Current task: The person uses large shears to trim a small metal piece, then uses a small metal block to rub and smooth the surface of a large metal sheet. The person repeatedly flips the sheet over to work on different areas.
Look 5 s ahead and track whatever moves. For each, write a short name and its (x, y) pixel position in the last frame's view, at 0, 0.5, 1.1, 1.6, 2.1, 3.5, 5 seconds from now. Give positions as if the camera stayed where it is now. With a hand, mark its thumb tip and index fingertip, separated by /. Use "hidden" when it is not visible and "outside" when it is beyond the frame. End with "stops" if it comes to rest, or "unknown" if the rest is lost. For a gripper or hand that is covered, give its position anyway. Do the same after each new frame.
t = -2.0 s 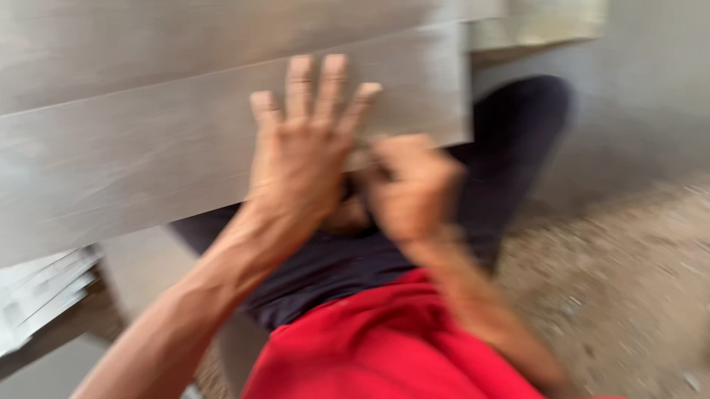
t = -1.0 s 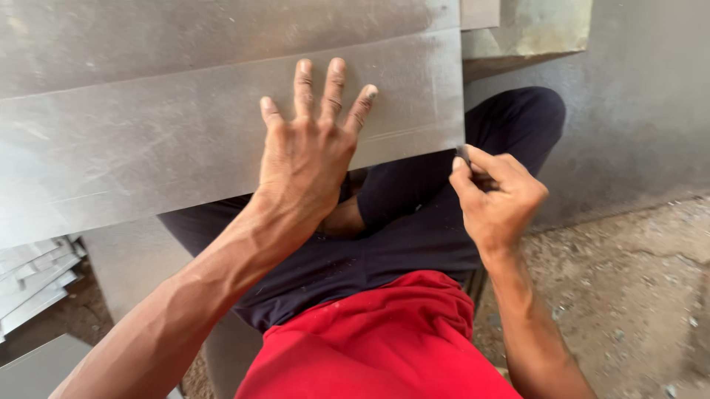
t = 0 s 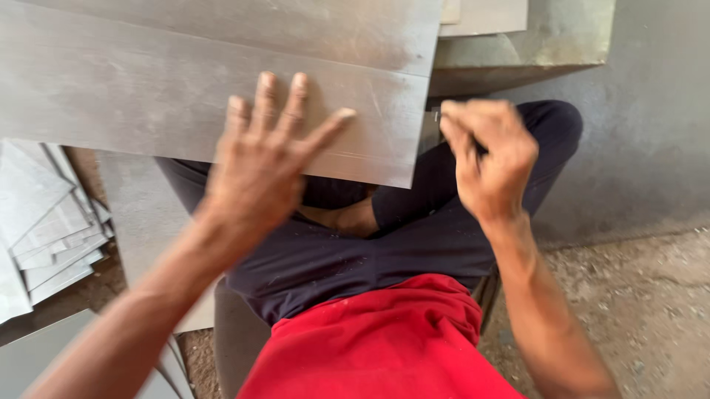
small dark metal block: (446, 120) (418, 71) (507, 181) (422, 78) (412, 67) (454, 174) hidden
creased metal sheet: (222, 61) (180, 24) (218, 79) (201, 79) (251, 76) (207, 111) (100, 40)
left hand: (293, 157)/(358, 103) (318, 145)/(361, 95) (250, 191)/(299, 133) (299, 163)/(355, 119) (316, 172)/(371, 116) (353, 160)/(394, 95) (259, 155)/(318, 120)
right hand: (453, 131)/(459, 120) (435, 92)/(422, 82) (507, 163)/(501, 144) (429, 86)/(430, 80) (429, 87)/(424, 88) (419, 156)/(425, 154) (406, 142)/(398, 147)

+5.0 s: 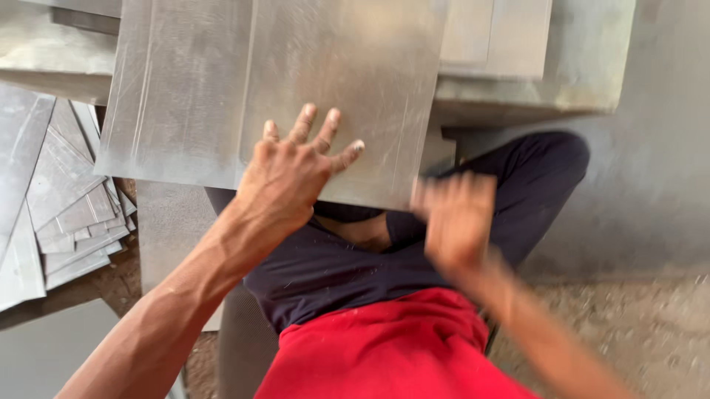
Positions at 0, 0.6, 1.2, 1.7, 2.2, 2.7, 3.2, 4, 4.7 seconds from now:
small dark metal block: hidden (411, 208) (378, 206) (399, 216) (421, 226) (456, 71) (446, 144) (552, 130) (500, 160)
creased metal sheet: (277, 78) (288, 61) (92, 176) stops
metal sheet with a pale oval patch: hidden (455, 45) (455, 45) (327, 32) outside outside outside (315, 37) (317, 82)
left hand: (300, 170)/(360, 143) (237, 204)/(255, 209) (323, 201)/(323, 192) (371, 72)/(345, 14) (333, 126)/(304, 39) (375, 135)/(342, 53) (380, 162)/(364, 67) (355, 191)/(439, 148) (366, 190)/(446, 144)
right hand: (447, 173)/(441, 177) (367, 203)/(385, 201) (350, 216)/(347, 192) (389, 206)/(394, 193) (405, 229)/(406, 212) (459, 83)/(458, 63) (453, 145)/(455, 124) (553, 136)/(560, 120) (499, 198)/(499, 196)

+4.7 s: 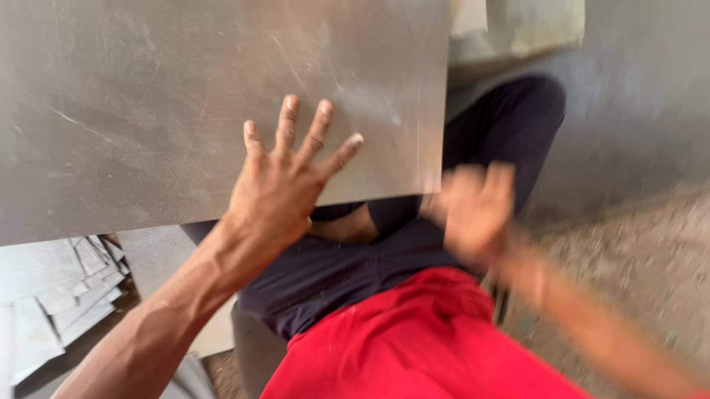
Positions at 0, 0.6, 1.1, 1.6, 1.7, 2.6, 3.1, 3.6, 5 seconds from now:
small dark metal block: (417, 141) (377, 177) (492, 171) (517, 204) (468, 188) (385, 248) (436, 132) hidden (462, 143)
metal sheet with a pale oval patch: (216, 100) (239, 117) (261, 116) (242, 97) (226, 95) (203, 103) (219, 109) (215, 115) (246, 112)
left hand: (302, 194)/(367, 132) (319, 187)/(378, 119) (319, 178)/(383, 125) (275, 172)/(344, 132) (282, 179)/(344, 128) (298, 191)/(340, 150) (275, 163)/(306, 89) (272, 197)/(310, 145) (309, 180)/(350, 120)
right hand: (435, 174)/(434, 173) (399, 164)/(406, 155) (496, 185)/(499, 168) (488, 185)/(494, 173) (473, 177)/(478, 161) (405, 226)/(393, 228) (437, 146)/(440, 131) (369, 122)/(360, 119) (468, 156)/(463, 151)

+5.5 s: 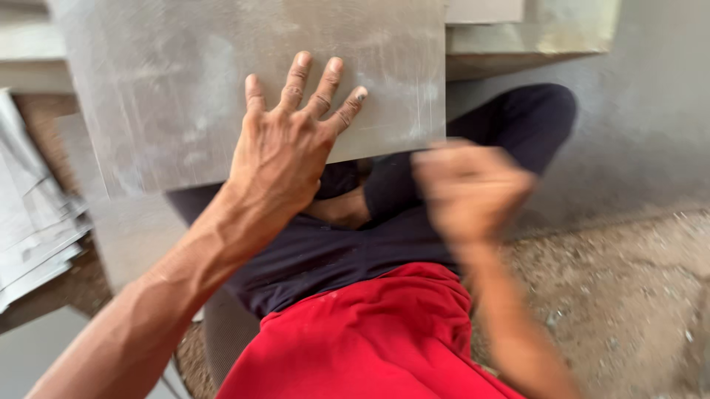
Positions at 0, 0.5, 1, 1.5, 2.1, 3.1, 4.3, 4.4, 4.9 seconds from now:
small dark metal block: (451, 104) (404, 74) (379, 236) (466, 112) (413, 29) (519, 126) (410, 164) (401, 167) (478, 175)
metal sheet with a pale oval patch: (261, 72) (220, 54) (237, 63) (183, 63) (209, 67) (248, 76) (213, 51) (213, 61) (285, 68)
left hand: (305, 151)/(356, 98) (300, 143)/(339, 97) (267, 165)/(325, 130) (303, 147)/(355, 76) (303, 155)/(358, 99) (325, 175)/(376, 84) (323, 144)/(366, 97) (327, 146)/(369, 95) (251, 177)/(325, 158)
right hand: (446, 148)/(455, 139) (417, 91)/(402, 84) (400, 207)/(393, 207) (465, 123)/(469, 110) (425, 58)/(416, 50) (517, 115)/(514, 107) (431, 124)/(415, 111) (425, 138)/(405, 123) (477, 188)/(471, 180)

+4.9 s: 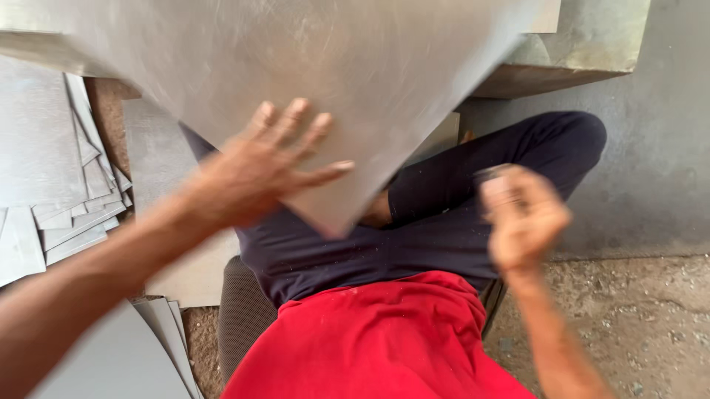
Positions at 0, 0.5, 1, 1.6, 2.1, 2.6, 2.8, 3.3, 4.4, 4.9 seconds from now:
small dark metal block: (493, 180) (428, 46) (426, 75) (474, 115) (508, 142) (469, 153) (453, 130) (416, 75) (415, 174) (376, 160)
metal sheet with a pale oval patch: (311, 67) (278, 66) (284, 63) (327, 74) (312, 71) (299, 77) (301, 78) (244, 82) (253, 47) (29, 151)
left hand: (270, 171)/(344, 156) (304, 142)/(354, 99) (312, 146)/(361, 96) (361, 150)/(414, 74) (349, 148)/(400, 90) (360, 152)/(401, 84) (347, 140)/(393, 81) (277, 149)/(330, 112) (254, 177)/(262, 185) (333, 26)/outside
right hand: (492, 193)/(486, 184) (446, 61)/(445, 52) (437, 103)/(424, 100) (428, 135)/(436, 133) (504, 157)/(509, 138) (447, 157)/(452, 146) (412, 153)/(420, 149) (431, 100)/(426, 95) (360, 179)/(379, 177) (352, 157)/(342, 153)

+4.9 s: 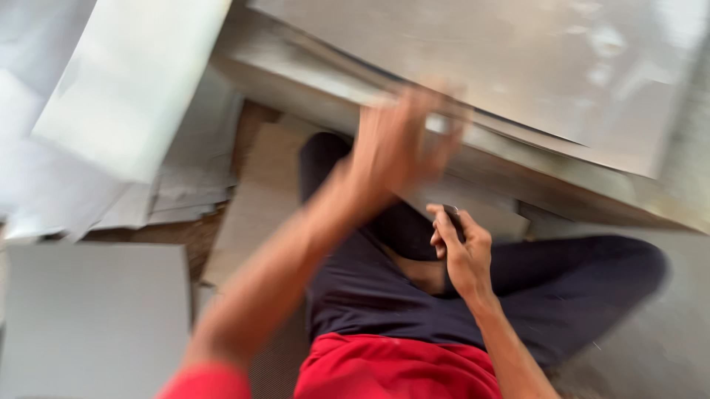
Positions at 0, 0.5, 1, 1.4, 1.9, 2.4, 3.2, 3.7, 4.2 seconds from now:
small dark metal block: (454, 223) (585, 287) (562, 155) (558, 155) (565, 222) (640, 249) (584, 271) (553, 229) (575, 264)
scratched metal sheet with small pale spots: (510, 55) (445, 82) (416, 108) (432, 112) (448, 129) (453, 131) (424, 121) (415, 129) (443, 122)
left hand: (459, 118)/(447, 89) (464, 193)/(480, 123) (407, 208)/(482, 173) (419, 206)/(489, 173) (445, 190)/(517, 160) (446, 189)/(514, 164) (411, 171)/(479, 156) (454, 194)/(513, 173) (426, 177)/(503, 168)
right hand: (435, 214)/(425, 209) (574, 274)/(584, 259) (570, 165)/(570, 158) (566, 183)/(561, 178) (567, 235)/(576, 229) (636, 239)/(627, 236) (577, 244)/(581, 242) (551, 235)/(558, 230) (584, 240)/(591, 235)

